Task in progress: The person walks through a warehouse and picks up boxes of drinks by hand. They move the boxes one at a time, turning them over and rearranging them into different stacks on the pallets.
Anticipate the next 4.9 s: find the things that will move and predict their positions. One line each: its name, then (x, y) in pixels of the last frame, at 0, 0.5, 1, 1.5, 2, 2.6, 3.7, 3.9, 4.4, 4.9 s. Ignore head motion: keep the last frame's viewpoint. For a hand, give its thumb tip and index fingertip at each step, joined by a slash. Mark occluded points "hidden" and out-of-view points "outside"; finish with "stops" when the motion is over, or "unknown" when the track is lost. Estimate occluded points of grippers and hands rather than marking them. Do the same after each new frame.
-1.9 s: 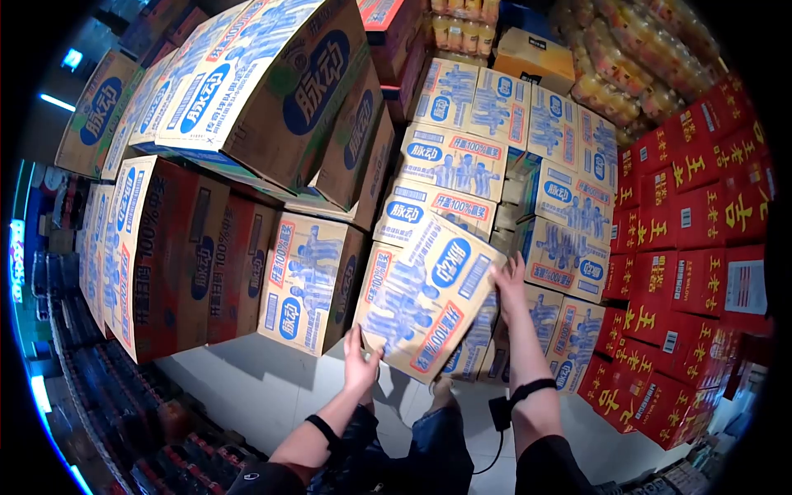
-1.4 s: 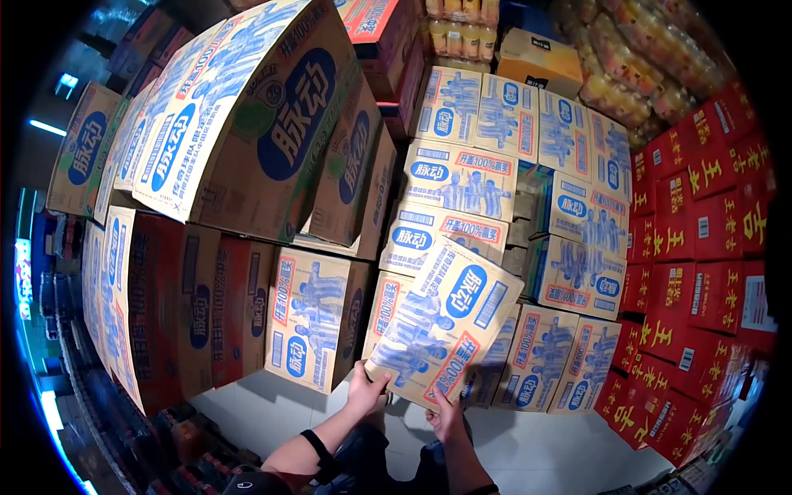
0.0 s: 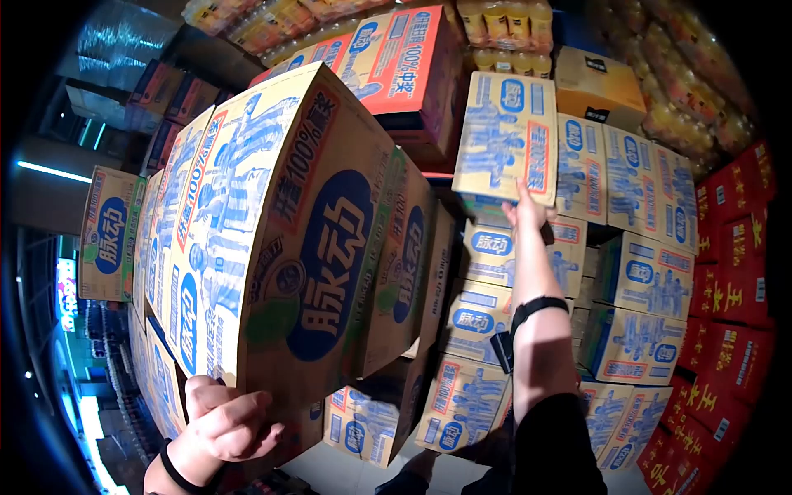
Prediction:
tan and blue Mizone drink carton: (291, 235) (273, 231) (295, 209) (335, 343) (422, 402) (496, 441) (575, 340) (588, 302) (597, 271) (597, 279)
left hand: (275, 422)/(258, 424) (270, 422)/(252, 429) (243, 458)/(219, 434) (199, 465)/(188, 406) (257, 482)/(255, 434) (479, 455)/(468, 435) (515, 407)/(535, 372) (537, 374)/(555, 343) (558, 343)/(588, 314) (557, 352)/(586, 319)
right hand: (518, 182)/(542, 205) (473, 224)/(491, 217) (288, 99)/(331, 74) (516, 358)/(477, 349) (542, 489)/(516, 460) outside/(531, 489) (588, 390)/(582, 388) (602, 365)/(600, 360) (600, 332)/(586, 337) (598, 357)/(592, 354)

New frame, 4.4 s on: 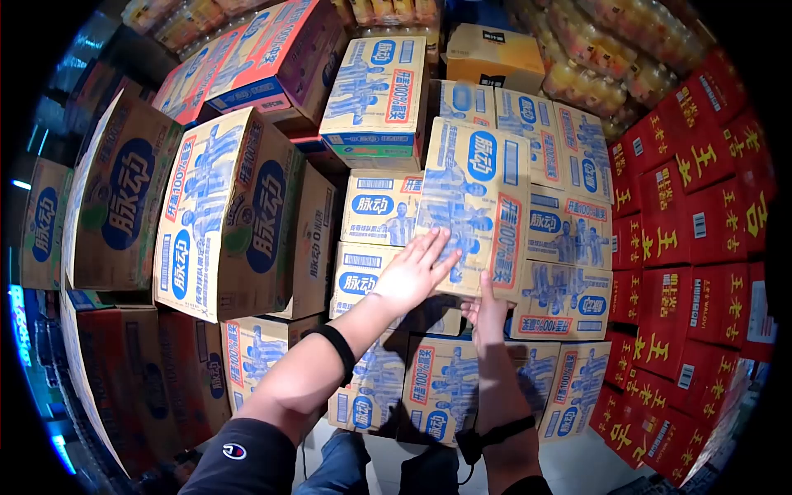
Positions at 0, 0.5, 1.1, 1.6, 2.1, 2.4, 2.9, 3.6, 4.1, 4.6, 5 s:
tan and blue Mizone drink carton: (474, 208) (473, 215) (477, 215) (478, 209) (479, 220) (493, 234) (468, 117) (468, 88) (469, 98) stops
left hand: (435, 285)/(460, 246) (438, 297)/(462, 254) (440, 284)/(457, 254) (441, 306)/(459, 259) (500, 139)/(474, 129) (524, 167)/(499, 139) (450, 116)/(444, 86) (429, 127)/(448, 96) (434, 217)/(440, 188) (375, 476)/(376, 440) outside
right hand: (487, 271)/(475, 281) (491, 299)/(490, 303) (543, 455)/(549, 451) (529, 312)/(524, 316) (495, 297)/(471, 291) (509, 318)/(491, 296) (483, 147)/(464, 162) (482, 117)/(494, 142) (553, 427)/(568, 401) outside outside

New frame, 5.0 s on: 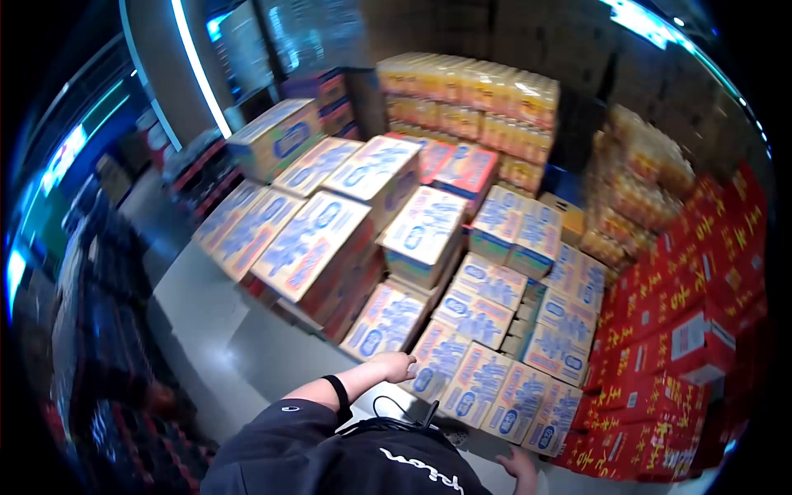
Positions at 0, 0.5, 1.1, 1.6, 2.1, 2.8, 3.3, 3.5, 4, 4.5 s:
tan and blue Mizone carton with red sides: (316, 247) (316, 247) (316, 247) (315, 253) (315, 261) (327, 282) (441, 374) (521, 404) (580, 416) (572, 412)
left hand: (418, 378)/(416, 363) (283, 408)/(284, 395) (283, 321)/(287, 319) (285, 283)/(288, 293) (281, 285)/(288, 293) (264, 272)/(281, 274) (417, 307)/(419, 320) (525, 343)/(519, 356) (577, 415)/(587, 389) (563, 421)/(580, 423)
right hand: (496, 459)/(510, 446) (369, 410)/(379, 392) (393, 343)/(403, 324) (341, 220)/(354, 207) (330, 210)/(350, 207) (369, 223)/(358, 234) (527, 376)/(509, 369) (571, 431)/(559, 421) (580, 446)/(576, 449) (571, 456)/(565, 446)

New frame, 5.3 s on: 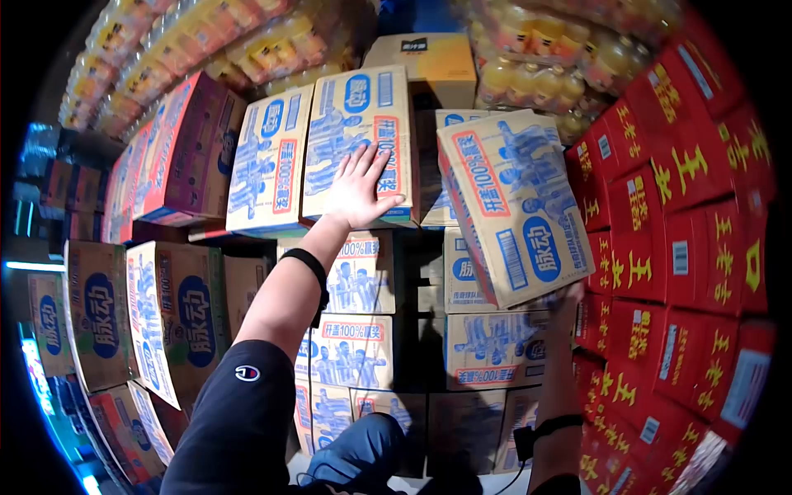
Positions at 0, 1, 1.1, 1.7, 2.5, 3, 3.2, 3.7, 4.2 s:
tan and blue Mizone carton with red sides: (516, 207) (461, 139) (469, 143) (469, 143) (462, 137) (462, 144) stops
left hand: (399, 196)/(385, 151) (399, 195)/(385, 146) (401, 199)/(385, 148) (426, 222)/(437, 159) (421, 208)/(439, 164) (375, 339)/(375, 298) (311, 475)/(303, 452) unknown
right hand: (585, 288)/(575, 277) (529, 216)/(528, 212) (518, 263)/(514, 260) (525, 359)/(555, 331) (495, 229)/(529, 179) outside outside unknown

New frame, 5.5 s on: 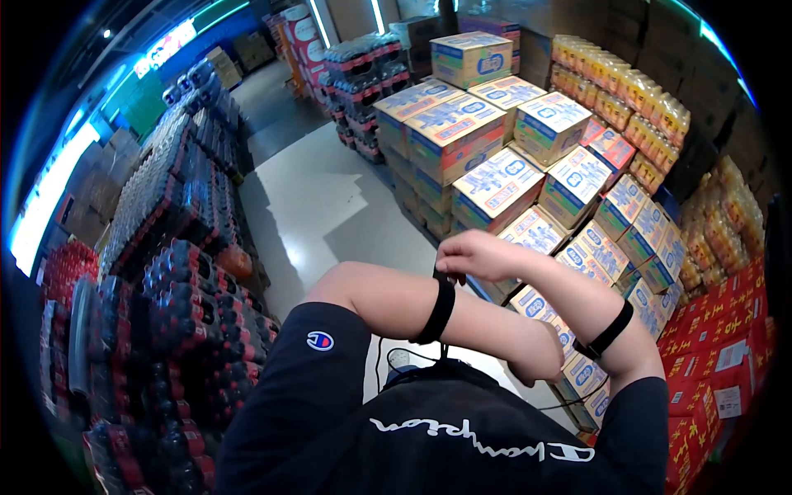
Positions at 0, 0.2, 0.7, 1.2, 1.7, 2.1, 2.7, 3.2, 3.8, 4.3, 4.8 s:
left hand: (528, 376)/(538, 370) (481, 362)/(501, 355) (384, 163)/(401, 146) (334, 59)/(345, 61) (348, 212)/(372, 223) (238, 120)/(239, 109) (247, 130)/(252, 115) (365, 178)/(365, 174) (409, 145)/(407, 149) (424, 129)/(423, 143) (414, 131)/(419, 144)
right hand: (439, 267)/(447, 274) (384, 268)/(385, 273) (300, 233)/(297, 230) (303, 196)/(302, 197) (274, 222)/(254, 208) (363, 195)/(365, 179) (322, 231)/(326, 220) (413, 197)/(416, 185) (469, 72)/(472, 66) (490, 108)/(499, 111) (499, 131)/(511, 135)

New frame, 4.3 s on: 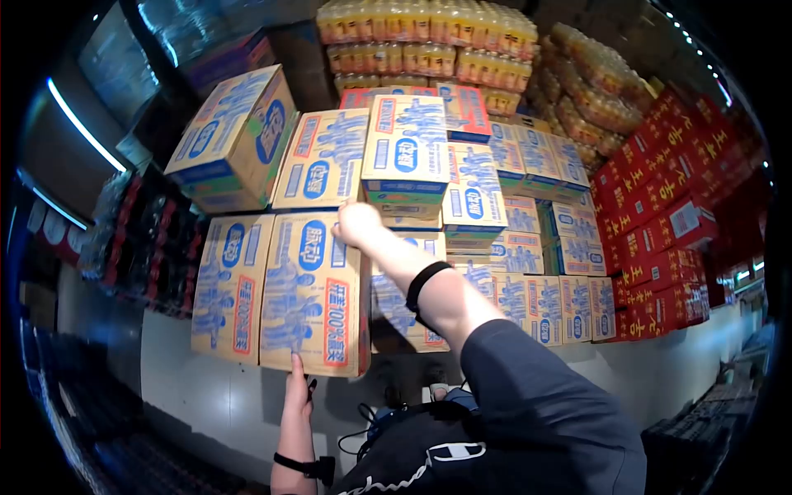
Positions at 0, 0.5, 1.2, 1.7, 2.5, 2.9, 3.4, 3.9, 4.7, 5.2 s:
tan and blue Mizone carton with red sides: (314, 292) (339, 314) (361, 327) (439, 342) (612, 314) (606, 301) (613, 285) (611, 260) (604, 245) (610, 219)
left hand: (293, 354)/(302, 354) (283, 363)/(297, 357) (277, 330)/(301, 326) (378, 350)/(388, 345) (613, 277)/(610, 284) (603, 283)/(595, 266) (612, 261)/(604, 245) (625, 282)/(625, 262) (597, 254)/(605, 246) (609, 240)/(613, 227)
right hand: (337, 229)/(350, 218) (400, 281)/(417, 268) (425, 266)/(414, 279) (501, 289)/(476, 292) (633, 338)/(623, 335) (615, 328)/(611, 333) (623, 307)/(619, 312) (628, 284)/(621, 290) (609, 274)/(605, 276) (624, 239)/(619, 242)

